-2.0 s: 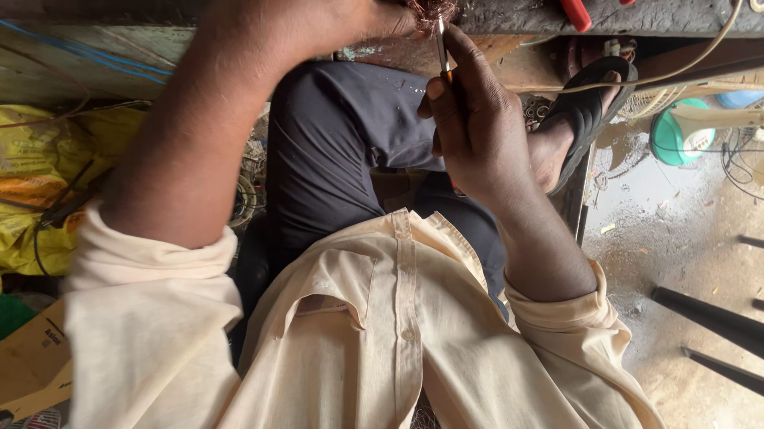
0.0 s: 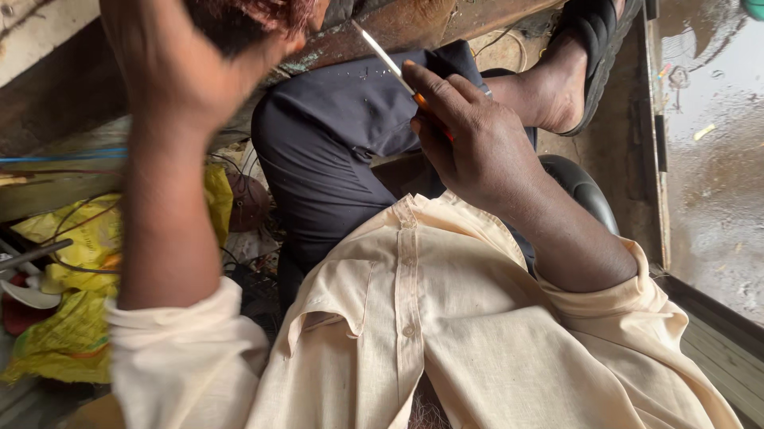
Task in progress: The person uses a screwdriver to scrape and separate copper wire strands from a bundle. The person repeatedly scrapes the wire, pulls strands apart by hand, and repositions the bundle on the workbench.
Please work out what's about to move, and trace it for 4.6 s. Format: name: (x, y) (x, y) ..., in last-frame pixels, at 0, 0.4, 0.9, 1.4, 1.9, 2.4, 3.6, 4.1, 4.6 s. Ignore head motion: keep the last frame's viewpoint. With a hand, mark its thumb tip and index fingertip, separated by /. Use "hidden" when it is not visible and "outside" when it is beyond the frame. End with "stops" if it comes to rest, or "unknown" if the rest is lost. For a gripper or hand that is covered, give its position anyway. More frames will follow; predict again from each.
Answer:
motor stator with copper wire bundle: hidden (250, 2) outside (263, 1) outside outside outside outside outside
red-handled screwdriver: (415, 95) (431, 97) outside outside outside outside outside outside outside
right hand: (417, 125)/(411, 66) (432, 121)/(424, 68) outside outside outside outside outside unknown

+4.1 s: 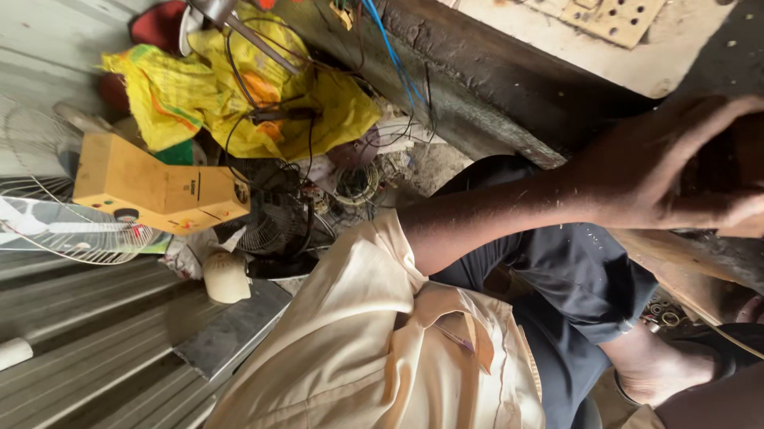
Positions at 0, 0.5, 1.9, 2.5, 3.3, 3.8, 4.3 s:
motor stator with copper wire bundle: (728, 161) (763, 198) (725, 199) (746, 192) (737, 224) (732, 253) (724, 252)
left hand: (738, 215)/(761, 99) (697, 237)/(728, 128) (681, 233)/(709, 140) (681, 243)/(752, 152) (673, 254)/outside (673, 278)/outside (663, 276)/outside

